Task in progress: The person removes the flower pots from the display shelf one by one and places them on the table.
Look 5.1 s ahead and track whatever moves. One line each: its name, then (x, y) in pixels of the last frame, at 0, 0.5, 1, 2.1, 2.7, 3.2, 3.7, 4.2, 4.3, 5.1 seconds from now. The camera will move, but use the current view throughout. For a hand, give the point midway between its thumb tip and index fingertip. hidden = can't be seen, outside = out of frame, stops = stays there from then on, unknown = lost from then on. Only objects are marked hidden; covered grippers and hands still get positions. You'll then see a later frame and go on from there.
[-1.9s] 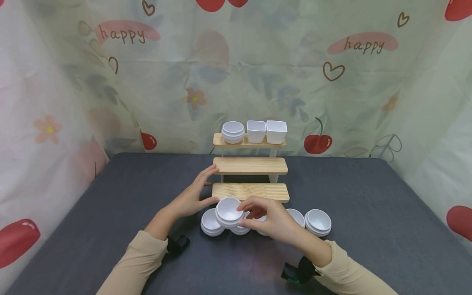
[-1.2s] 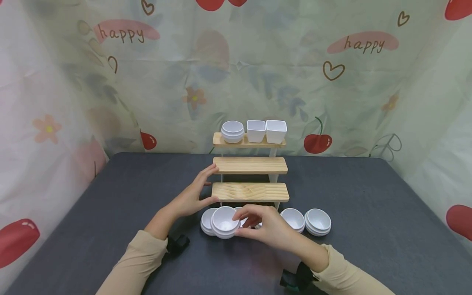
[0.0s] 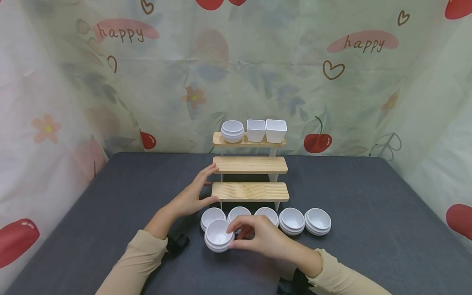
round white flower pot: (219, 236) (216, 242) (214, 245) (210, 248) stops
right hand: (228, 236) (226, 241) (223, 245) (219, 248) (219, 249) (218, 249) (218, 250) (218, 249) (218, 249) (222, 238)

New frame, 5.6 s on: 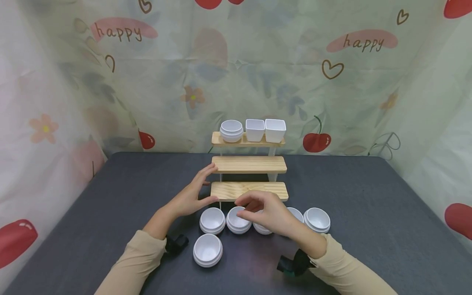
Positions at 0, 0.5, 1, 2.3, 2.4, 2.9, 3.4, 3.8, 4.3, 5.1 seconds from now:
square white flower pot: (275, 130) (275, 130) (275, 130) (275, 131) (275, 131) (277, 131) (280, 133) (283, 135) (282, 140) (279, 145)
right hand: (237, 207) (257, 177) (278, 147) (278, 132) (279, 132) (282, 131) (285, 134) (287, 136) (287, 141) (285, 147)

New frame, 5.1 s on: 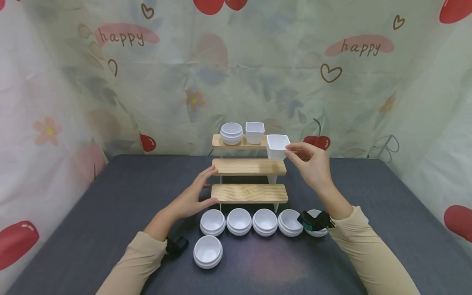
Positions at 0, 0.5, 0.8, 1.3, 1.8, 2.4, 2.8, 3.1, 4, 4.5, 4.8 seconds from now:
square white flower pot: (278, 147) (276, 151) (276, 152) (271, 157) (267, 164) (262, 172) (261, 177) (259, 180) (257, 189) (254, 196) (253, 199)
right hand: (284, 149) (283, 153) (282, 155) (278, 161) (275, 168) (270, 177) (268, 182) (267, 185) (264, 194) (261, 201) (260, 204)

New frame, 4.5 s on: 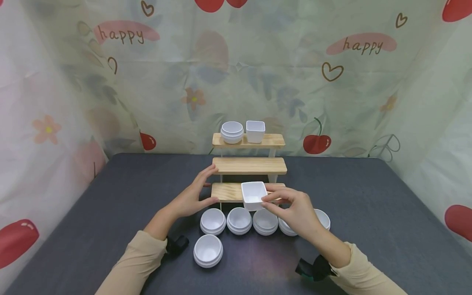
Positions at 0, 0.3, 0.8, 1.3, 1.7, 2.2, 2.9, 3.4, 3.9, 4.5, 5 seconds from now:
square white flower pot: (254, 195) (253, 198) (250, 205) (246, 212) (245, 214) (243, 221) (242, 230) (241, 234) (240, 235) (240, 239) (239, 242)
right hand: (262, 200) (260, 203) (258, 211) (255, 216) (254, 218) (254, 222) (253, 232) (253, 235) (251, 235) (250, 242) (248, 246)

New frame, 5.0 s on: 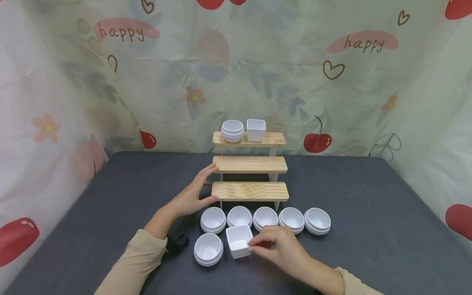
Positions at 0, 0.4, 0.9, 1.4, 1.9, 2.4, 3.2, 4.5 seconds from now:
right hand: (248, 244) (248, 246) (246, 249) (246, 251) (246, 253) (246, 244) (262, 178) (260, 130)

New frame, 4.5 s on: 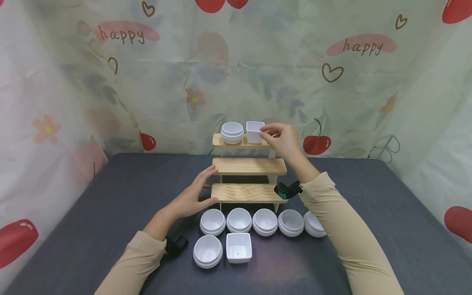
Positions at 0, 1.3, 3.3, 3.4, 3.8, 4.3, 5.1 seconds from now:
square white flower pot: (255, 132) (258, 132) (264, 151) (264, 153) (263, 158) (263, 167) (264, 178)
right hand: (260, 132) (263, 134) (270, 155) (270, 156) (270, 161) (271, 169) (270, 181)

